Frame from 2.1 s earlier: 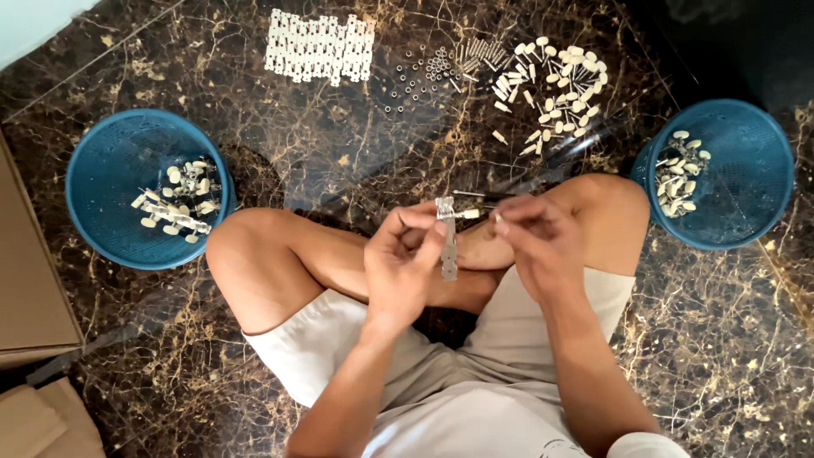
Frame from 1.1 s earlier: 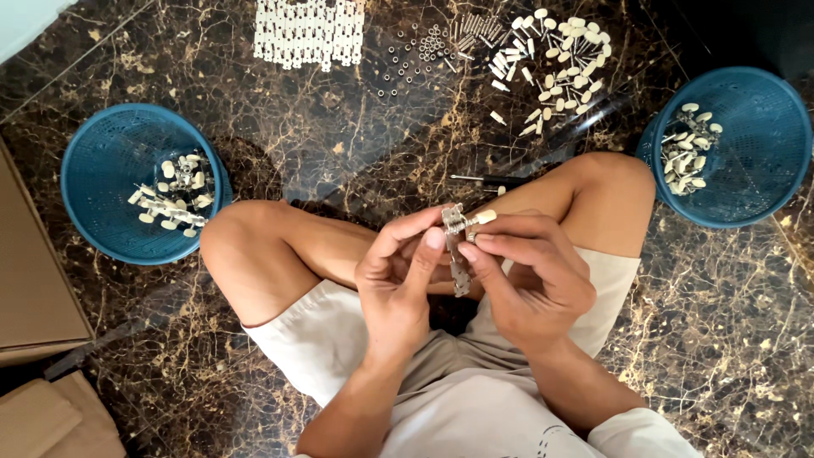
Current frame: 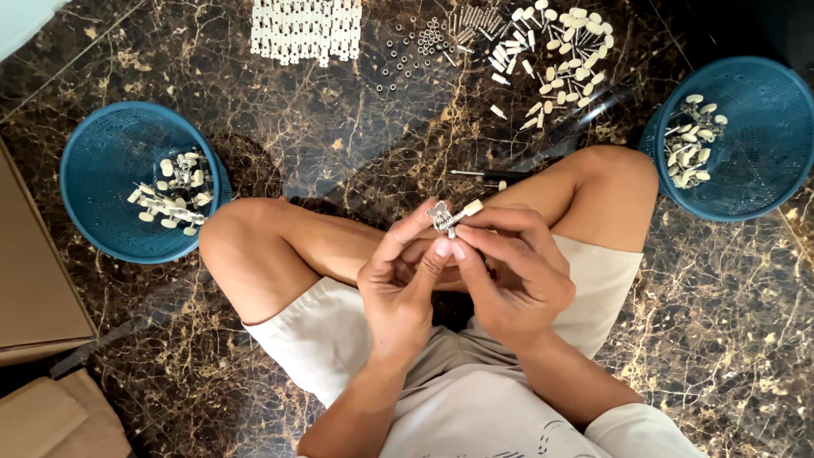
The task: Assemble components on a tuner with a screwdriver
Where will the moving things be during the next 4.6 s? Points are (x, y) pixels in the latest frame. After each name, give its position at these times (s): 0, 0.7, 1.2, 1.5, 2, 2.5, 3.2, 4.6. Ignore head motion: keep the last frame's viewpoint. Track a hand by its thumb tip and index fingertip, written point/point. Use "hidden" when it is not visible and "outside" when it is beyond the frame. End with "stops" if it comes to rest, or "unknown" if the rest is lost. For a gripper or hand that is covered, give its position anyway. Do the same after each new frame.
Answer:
metal tuner plate: (444, 225) (454, 225) (455, 226) (456, 225) (460, 227) (456, 225) (457, 226) (466, 257)
tuning key with cream knob: (466, 211) (467, 204) (469, 205) (469, 203) (475, 209) (472, 209) (475, 211) (488, 228)
white cylindrical tuner post: hidden (434, 206) (434, 206) (434, 205) (441, 207) (437, 205) (440, 205) (450, 217)
left hand: (442, 242)/(431, 209) (441, 239)/(432, 214) (442, 239)/(431, 214) (444, 240)/(433, 215) (446, 241)/(437, 216) (443, 239)/(436, 215) (446, 240)/(439, 215) (452, 246)/(450, 227)
right hand: (450, 236)/(458, 229) (454, 228)/(466, 216) (454, 229)/(468, 219) (448, 232)/(468, 219) (451, 234)/(472, 223) (468, 231)/(478, 222) (466, 235)/(475, 224) (473, 244)/(485, 250)

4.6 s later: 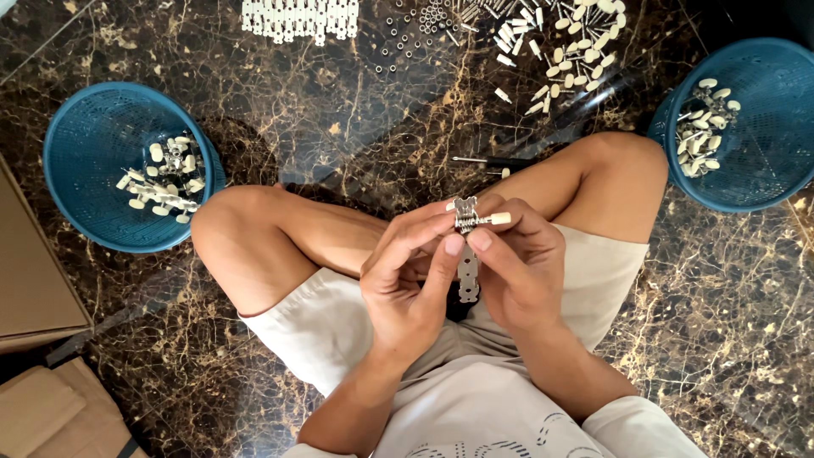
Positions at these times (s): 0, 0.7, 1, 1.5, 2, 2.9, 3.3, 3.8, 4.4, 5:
metal tuner plate: (467, 248) (478, 248) (465, 247) (458, 239) (458, 223) (388, 199) (362, 171) (362, 169) (351, 167) (356, 177)
tuning key with cream knob: (491, 219) (494, 212) (490, 212) (485, 216) (481, 224) (405, 195) (373, 164) (373, 158) (362, 162) (372, 171)
white cylindrical tuner post: (450, 206) (449, 202) (448, 200) (447, 197) (452, 199) (419, 125) (419, 125) (419, 125) (201, 37) (320, 106)
left hand: (452, 237)/(450, 217) (463, 241)/(455, 217) (453, 228)/(450, 209) (451, 230)/(443, 207) (450, 228)/(449, 211) (379, 199)/(382, 178) (354, 168)/(357, 155) (355, 163)/(356, 150) (340, 169)/(343, 155) (350, 184)/(343, 156)
right hand: (474, 234)/(487, 240) (478, 224)/(491, 236) (471, 222)/(485, 231) (466, 228)/(477, 233) (459, 231)/(468, 238) (522, 159)/(521, 161) (443, 113)/(441, 102) (340, 90)/(341, 65) (260, 66)/(251, 44) (368, 112)/(364, 101)

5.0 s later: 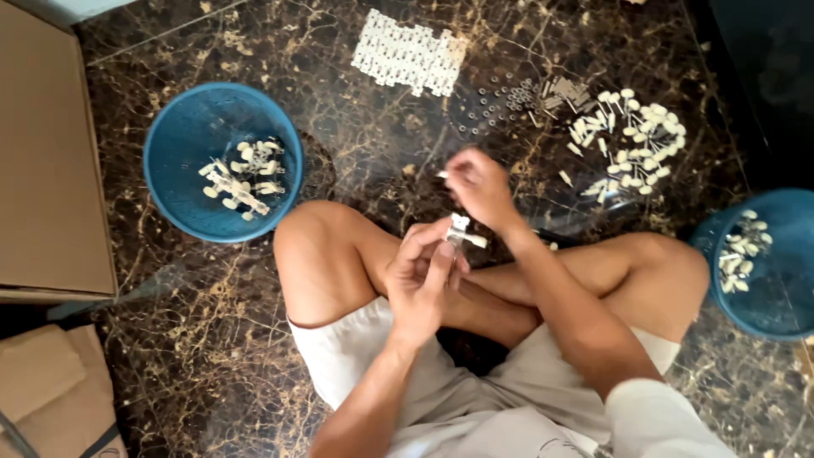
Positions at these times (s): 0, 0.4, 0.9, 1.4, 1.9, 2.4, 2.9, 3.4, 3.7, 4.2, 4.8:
metal tuner plate: (457, 240) (542, 339) (558, 322) (556, 326) (550, 318) (557, 310) (558, 306) (531, 321) (525, 313) (485, 236) (480, 240)
tuning key with cream knob: (473, 239) (546, 365) (575, 332) (575, 342) (570, 332) (579, 319) (577, 314) (559, 296) (549, 288) (499, 213) (491, 224)
white cylindrical tuner post: (444, 174) (596, 276) (625, 352) hidden hidden hidden (579, 315) hidden hidden hidden hidden
left hand: (449, 245)/(451, 220) (520, 339)/(542, 314) (544, 332)/(539, 332) (537, 337)/(530, 320) (534, 333)/(531, 319) (551, 325)/(538, 303) (557, 320)/(548, 296) (526, 306)/(529, 278) (520, 301)/(521, 276) (486, 219)/(486, 213) (480, 225)/(475, 220)
right hand: (450, 176)/(449, 165) (580, 272)/(574, 253) (584, 327)/(587, 307) (561, 318)/(563, 306) (553, 311)/(560, 303) (563, 315)/(565, 298) (555, 312)/(561, 305) (556, 304)/(555, 288) (541, 299)/(543, 295) (498, 210)/(491, 220) (494, 222)/(489, 221)

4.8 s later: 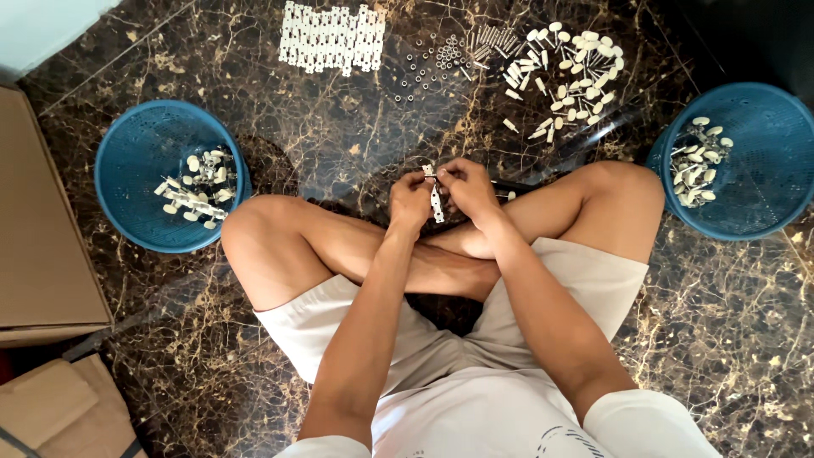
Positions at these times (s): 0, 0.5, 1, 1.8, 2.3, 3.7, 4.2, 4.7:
metal tuner plate: (434, 193) (429, 195) (426, 200) (453, 260) (456, 269) (470, 257) (477, 262) (478, 264)
tuning key with cream knob: (439, 176) (438, 178) (459, 171) (490, 269) (479, 261) (480, 258) (486, 263) (495, 262)
left hand: (431, 179)/(428, 176) (424, 183)/(423, 180) (420, 178)/(427, 181) (440, 251)/(458, 251) (441, 266)/(451, 245) (453, 282)/(460, 256) (459, 288)/(464, 271) (461, 292)/(468, 268)
right hand: (440, 172)/(437, 173) (441, 179)/(440, 172) (468, 172)/(465, 169) (490, 282)/(509, 262) (486, 274)/(495, 264) (485, 268)/(490, 244) (494, 271)/(499, 251) (486, 276)/(504, 230)

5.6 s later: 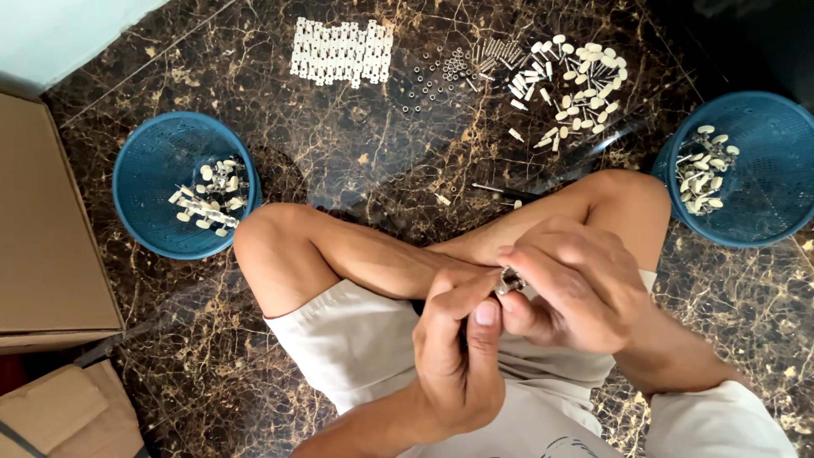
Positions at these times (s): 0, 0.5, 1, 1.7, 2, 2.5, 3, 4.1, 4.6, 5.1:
metal tuner plate: (507, 282) (497, 281) (509, 287) (478, 245) (368, 233) (392, 241) (418, 237) (431, 229) (416, 253) (418, 262)
tuning key with cream knob: (521, 286) (518, 285) (523, 291) (496, 253) (387, 231) (406, 226) (438, 235) (452, 223) (433, 227) (436, 235)
left hand: (485, 316)/(492, 283) (477, 308)/(484, 286) (491, 308)/(500, 290) (462, 255)/(470, 280) (366, 243)/(371, 246) (385, 239)/(394, 238) (413, 244)/(418, 238) (430, 230)/(424, 234) (414, 239)/(409, 247) (417, 248)/(410, 256)
right hand: (508, 310)/(506, 249) (499, 296)/(495, 245) (507, 313)/(517, 257) (515, 281)/(498, 187) (489, 146)/(486, 145) (441, 202)/(447, 200) (425, 239)/(435, 226) (442, 211)/(453, 183) (457, 191)/(457, 184) (451, 188)/(452, 178)

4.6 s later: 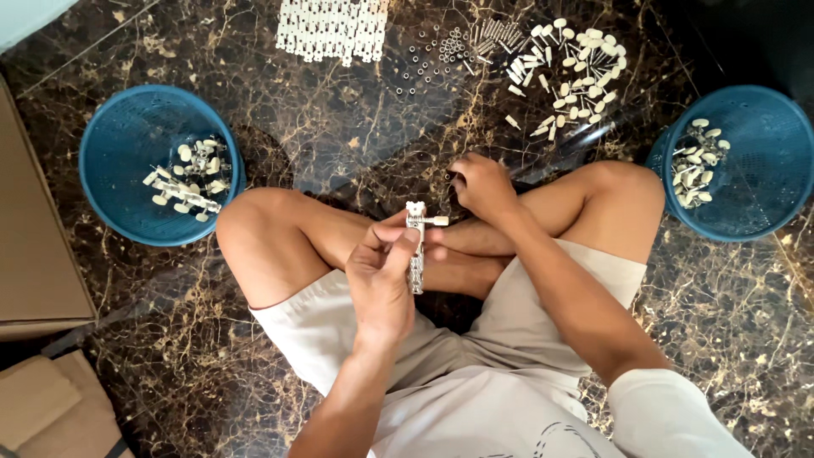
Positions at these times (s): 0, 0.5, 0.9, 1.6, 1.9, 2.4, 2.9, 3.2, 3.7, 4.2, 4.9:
metal tuner plate: (416, 247) (418, 256) (438, 237) (446, 252) (447, 256) (461, 274) (397, 250) (398, 253) (410, 258) (444, 264) (461, 272)
tuning key with cream knob: (434, 220) (438, 229) (460, 228) (470, 228) (472, 228) (489, 243) (412, 217) (414, 221) (430, 228) (469, 235) (484, 243)
small metal gear: hidden hidden (448, 240) (447, 242) (449, 239) (474, 259) hidden hidden hidden (487, 260) (467, 254)
left hand: (414, 232)/(409, 240) (417, 241)/(410, 250) (436, 246)/(428, 249) (445, 252)/(437, 256) (447, 251)/(437, 257) (459, 260)/(453, 270) (395, 240)/(386, 240) (398, 243)/(389, 245) (409, 250)/(399, 252) (446, 256)/(435, 264) (461, 267)/(453, 272)
right hand: (453, 179)/(454, 173) (450, 178)/(452, 167) (458, 246)/(451, 242) (467, 257)/(457, 250) (471, 258)/(462, 238) (493, 262)/(491, 254) (482, 187)/(475, 173) (475, 209)/(468, 201) (443, 217)/(449, 213) (491, 269)/(492, 251) (477, 263)/(478, 258)

